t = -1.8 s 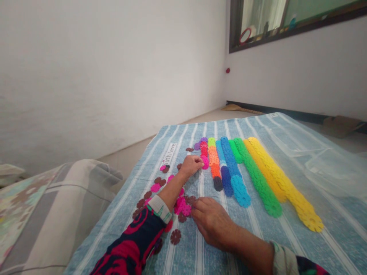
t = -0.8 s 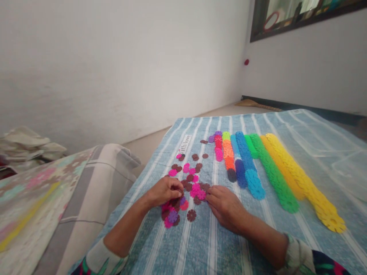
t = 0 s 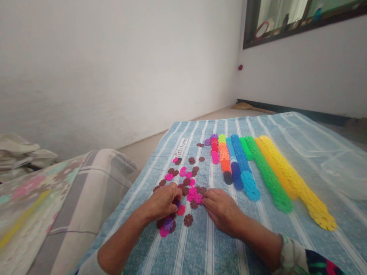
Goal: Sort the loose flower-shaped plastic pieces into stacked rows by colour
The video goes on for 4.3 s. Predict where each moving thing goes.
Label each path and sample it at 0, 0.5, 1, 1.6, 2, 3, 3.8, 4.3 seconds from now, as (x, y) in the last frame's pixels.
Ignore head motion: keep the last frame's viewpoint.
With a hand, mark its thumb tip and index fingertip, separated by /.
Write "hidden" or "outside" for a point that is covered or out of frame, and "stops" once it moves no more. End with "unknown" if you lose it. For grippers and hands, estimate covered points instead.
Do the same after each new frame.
purple flower piece: (177, 203) (185, 190) (205, 143) (207, 141) (207, 143) (207, 143) (207, 143) hidden
purple flower piece: hidden (157, 205) (157, 205) (157, 205) (157, 205) hidden (195, 155) (206, 141)
left hand: (173, 208)/(177, 205) (184, 190)/(180, 190) (204, 145)/(203, 147) (203, 142)/(205, 142) (182, 162)/(182, 164) unknown

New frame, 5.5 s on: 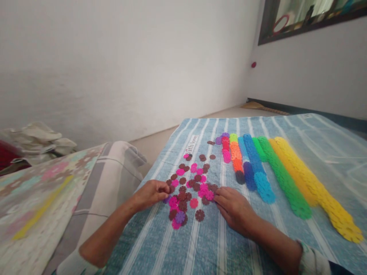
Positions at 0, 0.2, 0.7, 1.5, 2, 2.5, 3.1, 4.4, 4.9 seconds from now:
purple flower piece: (168, 196) (169, 197) (166, 198) (217, 140) (218, 139) (219, 140) (219, 140) (219, 140) hidden
purple flower piece: (180, 218) (180, 218) (180, 218) (180, 218) (180, 218) (180, 218) (183, 215) (206, 155) (218, 139)
left hand: (169, 196)/(168, 198) (167, 201)/(172, 197) (165, 197)/(164, 196) (213, 141)/(215, 142) (214, 140)/(217, 140) (193, 173)/(192, 176) (180, 220)/(181, 217) (205, 156)/(208, 157) (216, 140)/(219, 139)

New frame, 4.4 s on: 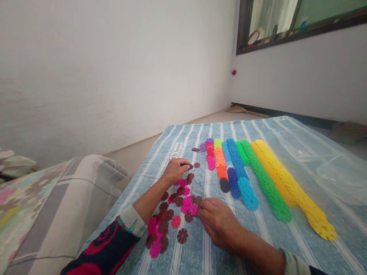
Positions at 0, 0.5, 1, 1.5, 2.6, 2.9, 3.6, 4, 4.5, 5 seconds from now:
purple flower piece: (190, 167) (203, 147) stops
left hand: (189, 167)/(192, 168) (200, 148)/(204, 147) (200, 149)/(201, 146) (197, 150)/(199, 150) (156, 223)/(157, 226) (158, 220)/(159, 223) (163, 221)/(162, 222) (165, 216)/(165, 219) (175, 202)/(177, 204) (178, 202)/(180, 205)

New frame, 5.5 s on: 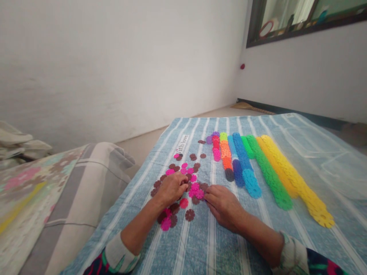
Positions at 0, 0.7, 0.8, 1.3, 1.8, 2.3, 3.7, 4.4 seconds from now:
magenta flower piece: (195, 186) (195, 185) (196, 184) (217, 155) (218, 157) (218, 157) hidden hidden
magenta flower piece: (200, 194) (200, 194) (200, 194) (200, 194) (200, 194) (200, 194) (217, 155) (219, 157)
left hand: (185, 186)/(185, 191) (194, 187)/(192, 188) (195, 184)/(193, 187) (213, 156)/(215, 159) (210, 158)/(212, 161) (198, 196)/(197, 197) (213, 157)/(214, 160) (198, 178)/(198, 180)

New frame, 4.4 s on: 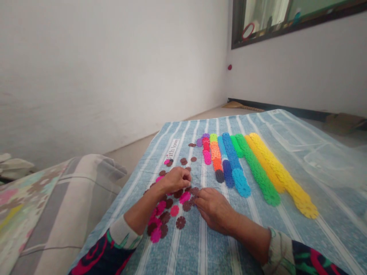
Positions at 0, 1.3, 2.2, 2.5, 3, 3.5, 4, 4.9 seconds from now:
magenta flower piece: (186, 196) (187, 201) (183, 197) (192, 177) (208, 160) (208, 161) (208, 161) hidden
magenta flower piece: (182, 199) (182, 199) (182, 199) (182, 199) (182, 199) (182, 199) (184, 203) (207, 161)
left hand: (189, 184)/(189, 186) (185, 202)/(184, 202) (185, 203)/(184, 202) (194, 177)/(192, 178) (206, 160)/(208, 162) (192, 174)/(193, 176) (180, 203)/(180, 204) (204, 163)/(204, 165)

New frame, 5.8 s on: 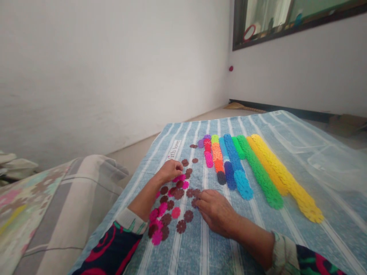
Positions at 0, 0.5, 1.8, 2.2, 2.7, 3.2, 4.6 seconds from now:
magenta flower piece: (182, 178) (182, 178) (209, 163) (210, 165) (210, 165) (210, 165) hidden
magenta flower piece: (177, 172) (177, 172) (177, 172) (176, 172) (176, 171) (191, 169) (209, 167)
left hand: (181, 173)/(182, 175) (183, 180)/(182, 181) (205, 163)/(206, 164) (177, 168)/(178, 170) (176, 173)/(176, 175) (190, 168)/(190, 168) (174, 182)/(175, 183)

